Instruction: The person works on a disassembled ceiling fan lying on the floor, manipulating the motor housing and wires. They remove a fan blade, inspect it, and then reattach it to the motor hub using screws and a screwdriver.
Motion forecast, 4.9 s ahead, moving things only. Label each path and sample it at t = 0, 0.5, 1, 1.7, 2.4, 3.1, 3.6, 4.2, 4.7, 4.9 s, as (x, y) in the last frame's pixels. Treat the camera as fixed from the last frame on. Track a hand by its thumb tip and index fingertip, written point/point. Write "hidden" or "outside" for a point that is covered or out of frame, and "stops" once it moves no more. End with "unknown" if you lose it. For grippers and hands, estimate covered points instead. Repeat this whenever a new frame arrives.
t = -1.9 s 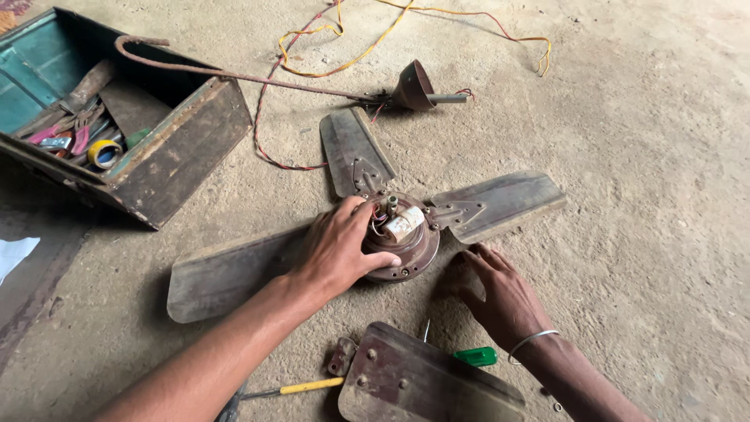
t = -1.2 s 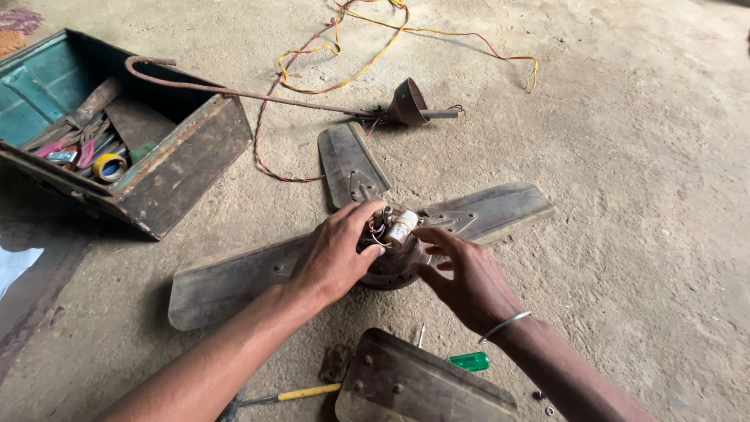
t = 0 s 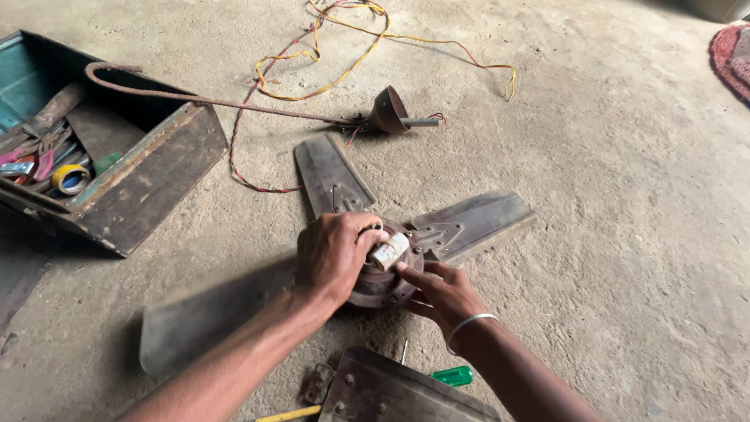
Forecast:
ceiling fan motor with three blades: (381, 265) (422, 285) (453, 286) (493, 231) (533, 196) (557, 187) (575, 132) (693, 145) (673, 108) (638, 100)
left hand: (382, 230)/(383, 231) (434, 251)/(433, 251) (470, 243)/(464, 235) (521, 346)/(504, 107) (509, 294)/(591, 37) (458, 188)/(679, 50) (475, 166)/(722, 3) unknown
right hand: (402, 267)/(406, 268) (442, 286)/(438, 294) (472, 283)/(454, 288) (538, 208)/(499, 200) (613, 140)/(531, 171) (646, 105)/(526, 145) (680, 45)/(533, 119) outside/(611, 133) outside/(616, 127) (749, 14)/(579, 105)

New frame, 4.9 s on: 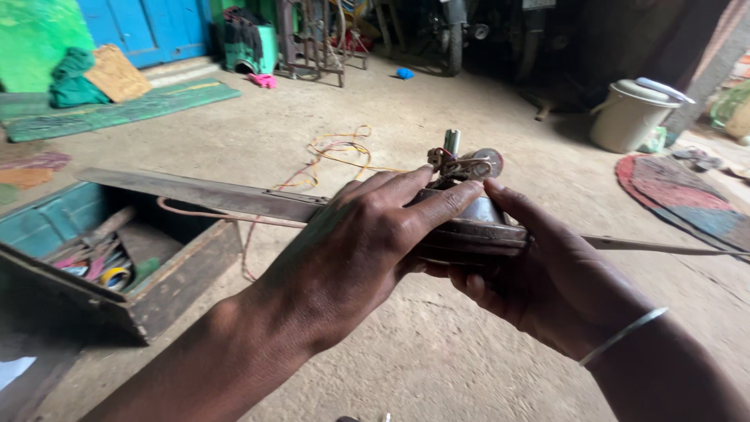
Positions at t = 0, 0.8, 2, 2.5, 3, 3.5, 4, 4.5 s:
ceiling fan motor with three blades: (463, 223) (429, 223) (483, 286) (465, 294) (459, 295) (441, 295) (417, 322) (411, 325)
left hand: (426, 248)/(485, 177) (372, 243)/(436, 184) (434, 294)/(505, 253) (413, 295)/(489, 269) (410, 304)/(479, 265) (436, 354)/(434, 275) (416, 259)/(410, 252) (419, 270)/(394, 272)
right hand: (504, 190)/(459, 222) (471, 188)/(430, 219) (528, 255)/(492, 284) (510, 270)/(475, 297) (505, 270)/(470, 297) (490, 275)/(466, 295) (454, 309)/(427, 317) (443, 315)/(424, 328)

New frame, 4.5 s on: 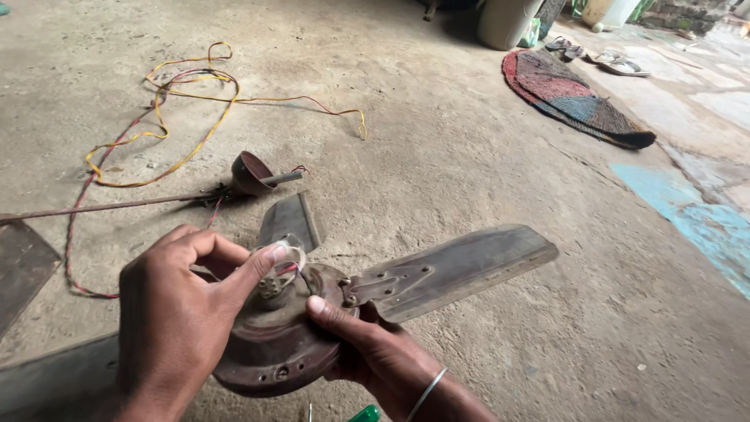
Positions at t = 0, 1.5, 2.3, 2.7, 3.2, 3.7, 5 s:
ceiling fan motor with three blades: (281, 331) (289, 313) (315, 306) (301, 308) (298, 314) (306, 328) (280, 337)
left hand: (275, 257)/(240, 268) (290, 281)/(264, 273) (312, 292)/(285, 285) (295, 285)/(265, 287) (295, 288)/(274, 286) (298, 334)/(296, 307) outside
right hand: (320, 305)/(308, 316) (327, 312)/(308, 321) (340, 307)/(333, 311) (331, 297)/(330, 307) (346, 310)/(339, 315) (364, 324)/(355, 327) outside

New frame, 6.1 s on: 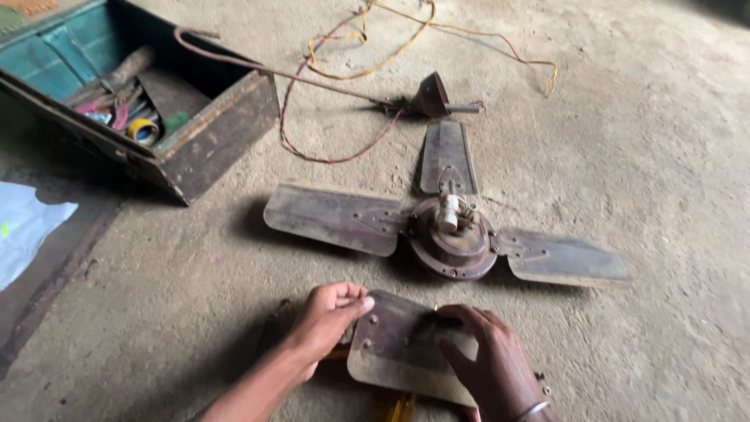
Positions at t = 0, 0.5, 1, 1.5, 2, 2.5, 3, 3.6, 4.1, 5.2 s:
loose fan blade: (412, 348) (400, 325) (415, 268) (434, 229) (431, 194) (431, 202) (434, 204) (439, 213) stops
green-handled long screwdriver: (336, 354) (336, 354) (336, 354) (336, 354) (336, 354) (336, 354) (336, 354) (336, 354) (436, 345) (427, 281)
amber-handled screwdriver: (402, 409) (402, 409) (402, 409) (402, 409) (402, 409) (402, 409) (402, 409) (402, 409) (402, 414) (385, 343)
red-handled pliers: (471, 414) (471, 414) (471, 414) (471, 414) (471, 414) (471, 414) (471, 414) (471, 414) (471, 414) (529, 356)
left hand: (371, 300)/(373, 305) (357, 281)/(358, 286) (359, 228)/(362, 233) (360, 200)/(365, 192) (381, 178)/(356, 146) (377, 201)/(376, 186) (405, 234)/(404, 215) (437, 296)/(443, 281) (435, 355)/(436, 338) (429, 289)/(428, 280)
right hand: (442, 347)/(440, 309) (432, 344)/(438, 291) (477, 278)/(483, 263) (489, 252)/(497, 231) (483, 208)/(482, 206) (474, 208)/(476, 200) (505, 226)/(505, 222) (502, 308)/(504, 291) (473, 357)/(480, 330) (514, 313)/(520, 315)

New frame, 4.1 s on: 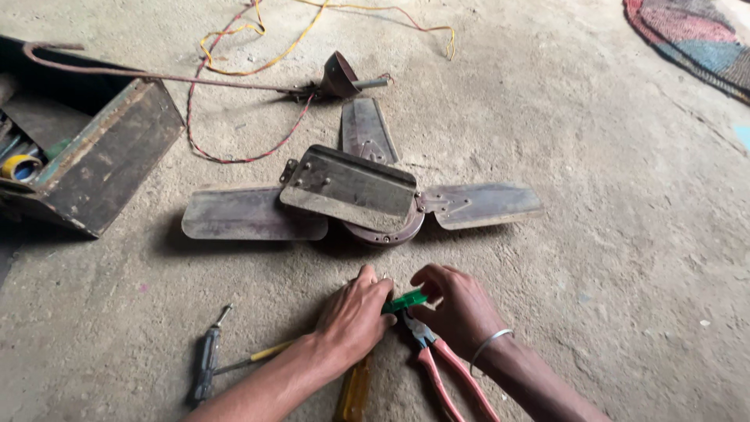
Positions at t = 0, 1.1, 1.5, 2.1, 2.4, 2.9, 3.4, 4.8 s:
green-handled long screwdriver: (381, 309) (358, 251) (362, 261) (357, 282) (358, 283) (366, 304) hidden hidden
amber-handled screwdriver: (355, 381) (320, 320) (320, 332) (350, 363) (340, 363) (344, 358) stops
red-handled pliers: (437, 355) (463, 297) (459, 305) (404, 332) (398, 334) (376, 344) stops
small screws and washers: (484, 313) (484, 313) (484, 313) (484, 313) (484, 313) hidden hidden (461, 297)
left hand: (382, 319)/(380, 303) (361, 259)/(361, 250) (360, 267)/(363, 252) (342, 289)/(348, 293) (340, 292)/(354, 260) (347, 313)/(353, 280) (390, 267)/(391, 270) (424, 277)/(422, 284)
right hand: (412, 311)/(415, 285) (443, 262)/(451, 262) (438, 272)/(443, 267) (391, 304)/(405, 299) (387, 300)/(400, 295) (425, 293)/(420, 281) (423, 273)/(420, 273) (471, 317)/(472, 289)

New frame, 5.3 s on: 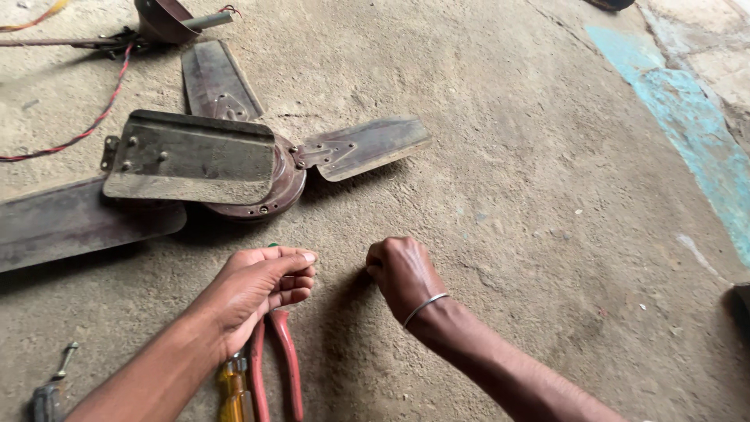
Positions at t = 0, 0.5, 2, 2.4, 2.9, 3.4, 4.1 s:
loose fan blade: (190, 158) (190, 158) (190, 158) (190, 158) (193, 158) (142, 107) (159, 226)
small screws and washers: (371, 267) (286, 243) (226, 227) (191, 244) (178, 233) hidden hidden
left hand: (309, 255)/(312, 262) (282, 235)/(297, 245) (228, 211)/(250, 221) (205, 212)/(208, 214) (187, 204)/(196, 214) (97, 154)/(138, 169) (105, 194)/(135, 202)
right hand: (378, 262)/(371, 270) (295, 242)/(294, 232) (244, 224)/(244, 215) (229, 208)/(235, 196) (236, 212)/(229, 170) (200, 146)/(192, 131) (259, 165)/(267, 146)

